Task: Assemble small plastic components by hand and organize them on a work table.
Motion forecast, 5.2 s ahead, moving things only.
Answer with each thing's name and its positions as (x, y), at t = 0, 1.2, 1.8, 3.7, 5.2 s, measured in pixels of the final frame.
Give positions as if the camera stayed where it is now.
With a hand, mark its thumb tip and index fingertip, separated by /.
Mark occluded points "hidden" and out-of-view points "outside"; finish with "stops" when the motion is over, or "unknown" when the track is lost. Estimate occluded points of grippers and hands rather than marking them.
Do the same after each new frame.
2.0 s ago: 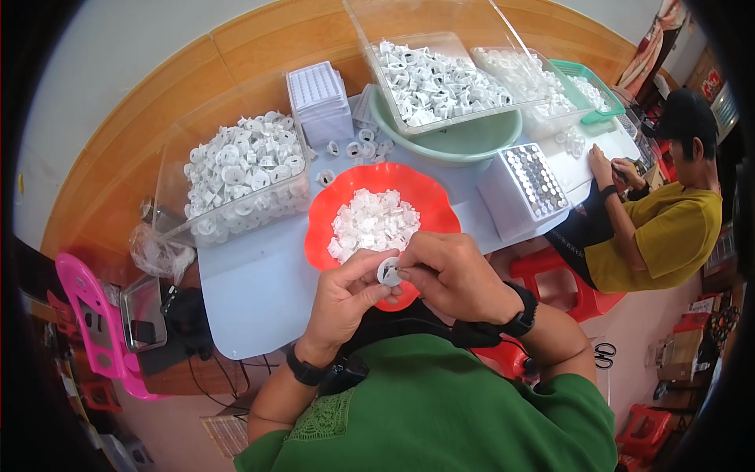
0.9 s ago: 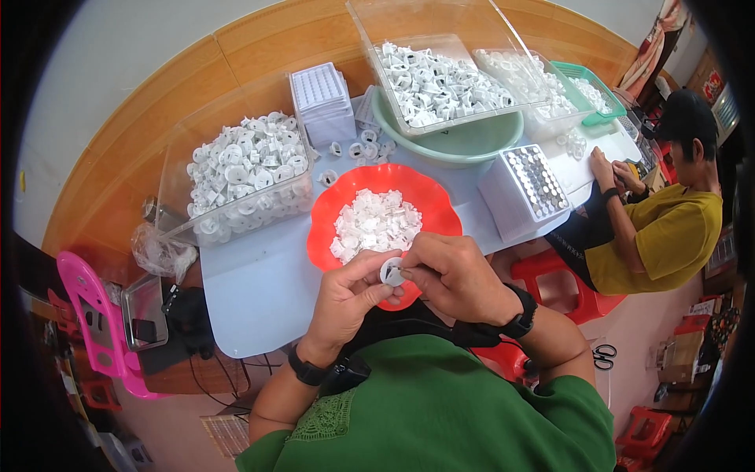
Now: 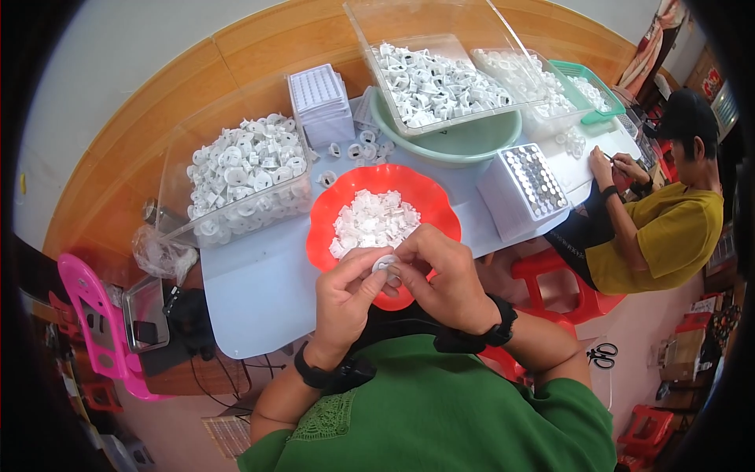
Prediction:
left hand: (385, 275)/(393, 250) (378, 261)/(387, 243) (380, 266)/(390, 244) (302, 222)/(308, 214) (337, 267)/(338, 262)
right hand: (398, 270)/(406, 262) (394, 265)/(400, 260) (404, 263)/(401, 259) (536, 234)/(540, 227) (436, 100)/(430, 89)

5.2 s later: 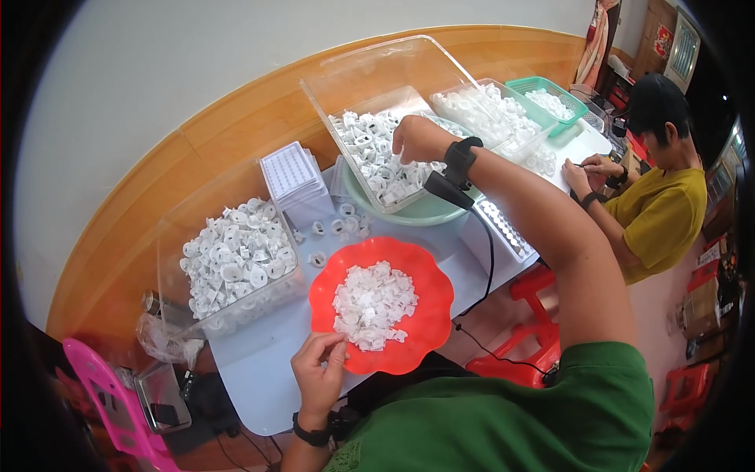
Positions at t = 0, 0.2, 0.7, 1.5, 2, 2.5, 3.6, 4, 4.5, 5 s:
round white plastic housing: hidden hidden (414, 189) (394, 327) (396, 325) (403, 324) (414, 335) (425, 340) (409, 332) (414, 327)
left hand: (344, 344)/(343, 339) (340, 344)/(342, 338) (361, 340)/(368, 331) (390, 336)/(391, 313) (385, 325)/(392, 309) (393, 326)/(400, 310) (405, 337)/(414, 324) (417, 343)/(427, 330) (399, 331)/(404, 314) (402, 326)/(409, 312)
right hand: (405, 163)/(397, 152) (401, 147)/(403, 139) (416, 187)/(416, 186) (408, 324)/(408, 324) (503, 278)/(506, 272) (517, 252)/(521, 253) (428, 337)/(429, 334) (426, 339)/(437, 328) (526, 242)/(525, 238) (523, 240)/(524, 241)

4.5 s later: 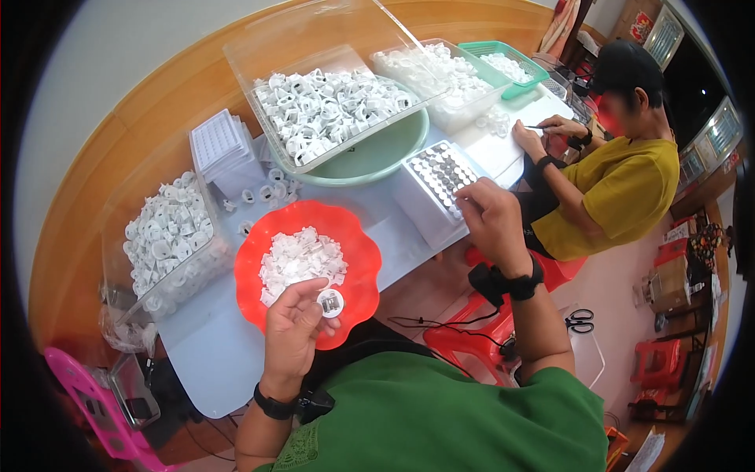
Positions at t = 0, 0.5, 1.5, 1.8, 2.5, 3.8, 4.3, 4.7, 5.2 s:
round white plastic housing: (330, 303) (337, 297) (342, 312) (341, 315) (345, 313) (343, 312) (339, 314) (338, 311) (330, 304)
left hand: (319, 302)/(325, 283) (322, 296)/(332, 281) (335, 315)/(342, 300) (334, 316)/(343, 302) (336, 312)/(346, 301) (346, 321)/(344, 299) (350, 322)/(346, 306) (343, 320)/(341, 304) (322, 304)/(320, 279)
right hand: (463, 202)/(462, 198) (460, 200)/(462, 201) (357, 317)/(358, 313) (355, 316)/(363, 313) (348, 309)/(351, 299) (358, 323)/(353, 317) (358, 321)/(353, 316) (357, 325)/(350, 320) (459, 220)/(461, 215)

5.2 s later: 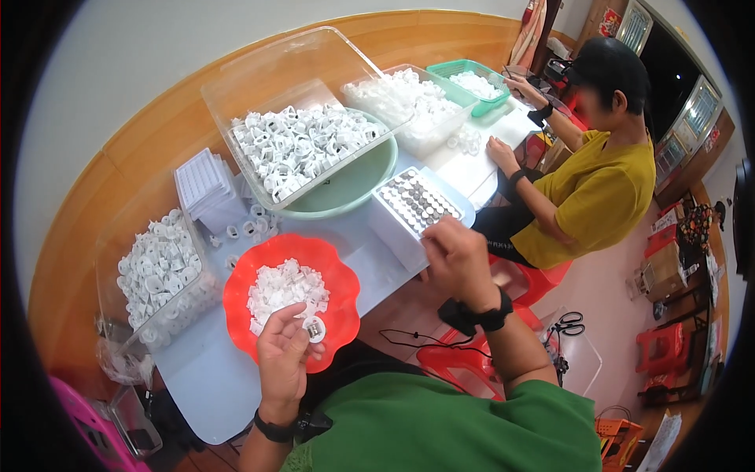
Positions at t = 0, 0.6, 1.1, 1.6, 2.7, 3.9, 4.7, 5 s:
round white plastic housing: (314, 329) (260, 337) (257, 341) (260, 338) (261, 341) (287, 328) (294, 333) (293, 334)
left hand: (305, 330)/(302, 307) (252, 342)/(254, 323) (249, 345)/(252, 329) (252, 343)/(255, 328) (251, 345)/(256, 331) (270, 330)/(284, 316) (281, 333)/(295, 317) (296, 339)/(297, 318)
right hand: (429, 242)/(431, 238) (342, 292)/(345, 287) (315, 263)/(315, 264) (314, 265)/(315, 267) (314, 269)/(312, 268) (306, 316)/(300, 315) (308, 328)/(302, 326) (307, 330)/(303, 323)

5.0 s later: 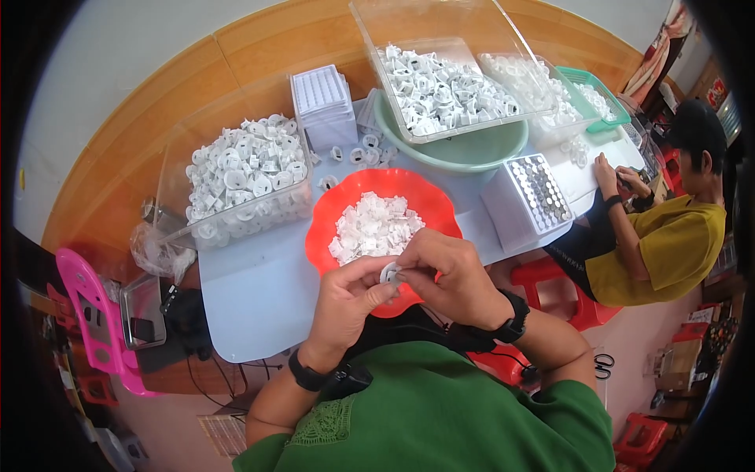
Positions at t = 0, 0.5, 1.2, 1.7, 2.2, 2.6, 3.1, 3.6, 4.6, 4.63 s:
round white plastic housing: (389, 274) (382, 276) (306, 222) hidden hidden hidden hidden hidden hidden hidden
round white plastic housing: hidden hidden hidden hidden hidden (378, 198) (369, 258) (378, 278) (403, 271) (405, 271)
small white plastic battery cover: (390, 274) (382, 275) (306, 221) hidden hidden hidden hidden hidden hidden hidden
left hand: (389, 280)/(396, 259) (382, 281)/(389, 260) (302, 227)/(301, 202) (282, 207)/(290, 194) (308, 230)/(319, 220) (356, 246)/(335, 186) (373, 274)/(368, 248) (366, 276)/(374, 260) (391, 270)/(404, 256) (391, 269)/(404, 255)
right hand: (406, 275)/(408, 266) (397, 282)/(405, 275) (417, 261)/(422, 250) (450, 88)/(448, 80) (451, 90)/(449, 88) (395, 183)/(387, 173) (392, 253)/(381, 247) (389, 276)/(381, 262) (548, 212)/(551, 215) (550, 212)/(553, 215)

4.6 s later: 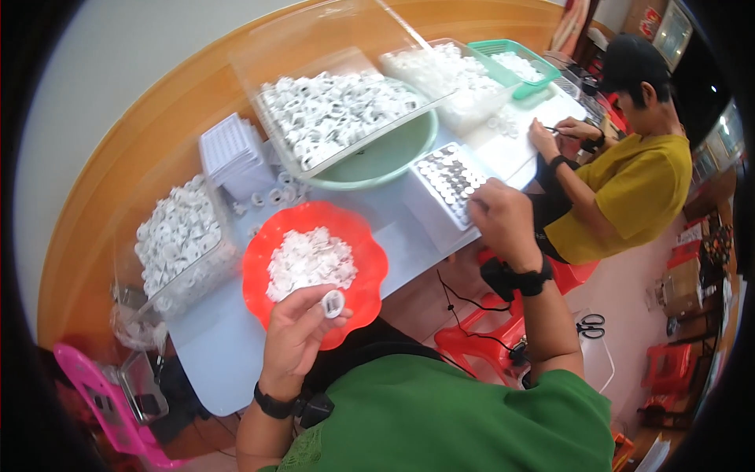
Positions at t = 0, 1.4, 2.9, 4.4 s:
round white plastic housing: (333, 303) (316, 303) (328, 303) (335, 300)
right hand: (475, 202)/(480, 204) (328, 305)/(334, 306) (344, 307)/(350, 303) (495, 207)/(493, 201)

